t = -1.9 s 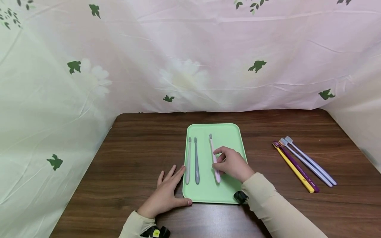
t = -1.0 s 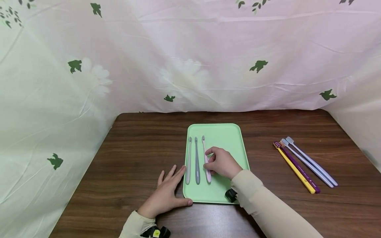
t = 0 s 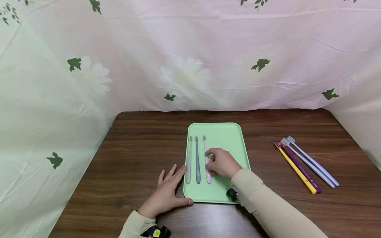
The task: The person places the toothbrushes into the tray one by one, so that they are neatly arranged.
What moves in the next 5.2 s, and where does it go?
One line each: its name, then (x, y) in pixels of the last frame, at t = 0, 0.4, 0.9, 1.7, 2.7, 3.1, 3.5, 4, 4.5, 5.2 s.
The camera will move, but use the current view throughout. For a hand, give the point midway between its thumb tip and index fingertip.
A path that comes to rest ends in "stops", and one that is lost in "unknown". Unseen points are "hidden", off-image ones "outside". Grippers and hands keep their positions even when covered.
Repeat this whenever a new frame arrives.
right hand: (210, 163) (209, 163) (208, 163) (208, 163) (208, 164) (208, 164) (209, 163) (219, 162) (228, 161) (241, 161)

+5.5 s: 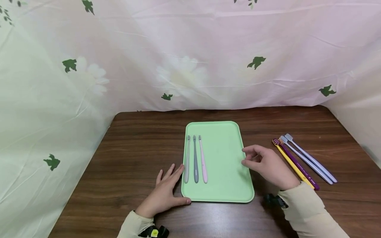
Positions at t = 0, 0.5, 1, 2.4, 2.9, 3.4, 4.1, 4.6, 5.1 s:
yellow toothbrush: (293, 165) (293, 165) (293, 165) (284, 163) (283, 162) (283, 163) (282, 163) (281, 162) (278, 159)
right hand: (246, 158) (258, 154) (273, 151) (276, 153) (281, 153) (285, 156) (282, 158) (281, 159) (278, 155)

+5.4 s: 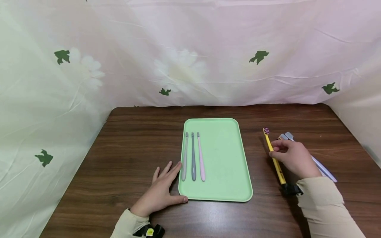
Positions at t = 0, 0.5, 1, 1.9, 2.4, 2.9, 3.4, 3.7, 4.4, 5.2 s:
yellow toothbrush: (274, 157) (267, 156) (257, 157) (236, 153) (225, 152) (217, 153) (210, 155) stops
right hand: (275, 151) (269, 149) (258, 150) (236, 146) (226, 146) (217, 146) (210, 148) (210, 148) (209, 149) (211, 147)

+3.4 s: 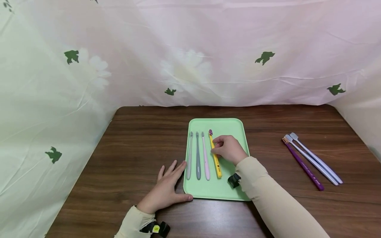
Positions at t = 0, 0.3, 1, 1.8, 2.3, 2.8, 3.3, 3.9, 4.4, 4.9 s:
right hand: (215, 148) (214, 148) (214, 149) (215, 146) (226, 145) (240, 147) (246, 151) (256, 153) (263, 151) (273, 149)

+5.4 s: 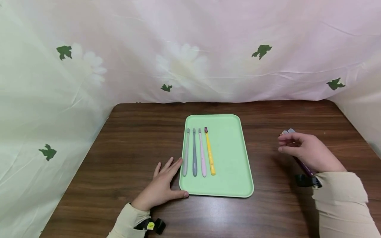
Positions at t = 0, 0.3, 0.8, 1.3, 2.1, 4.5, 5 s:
dark purple toothbrush: (301, 161) (301, 161) (298, 158) (298, 158) (295, 157) (266, 147) (252, 148)
right hand: (282, 145) (287, 144) (296, 145) (300, 147) (297, 151) (269, 143) (254, 144)

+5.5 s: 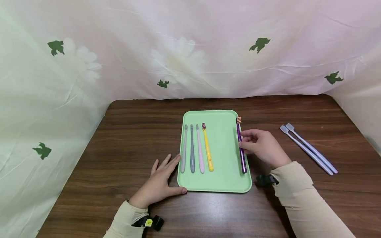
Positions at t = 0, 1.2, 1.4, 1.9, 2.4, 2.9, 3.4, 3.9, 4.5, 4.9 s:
dark purple toothbrush: (241, 145) (227, 144) (223, 143) (219, 144) (216, 145) stops
right hand: (243, 140) (229, 139) (225, 138) (220, 139) (217, 141) (217, 142) (217, 143) (218, 143) (224, 143) (232, 145)

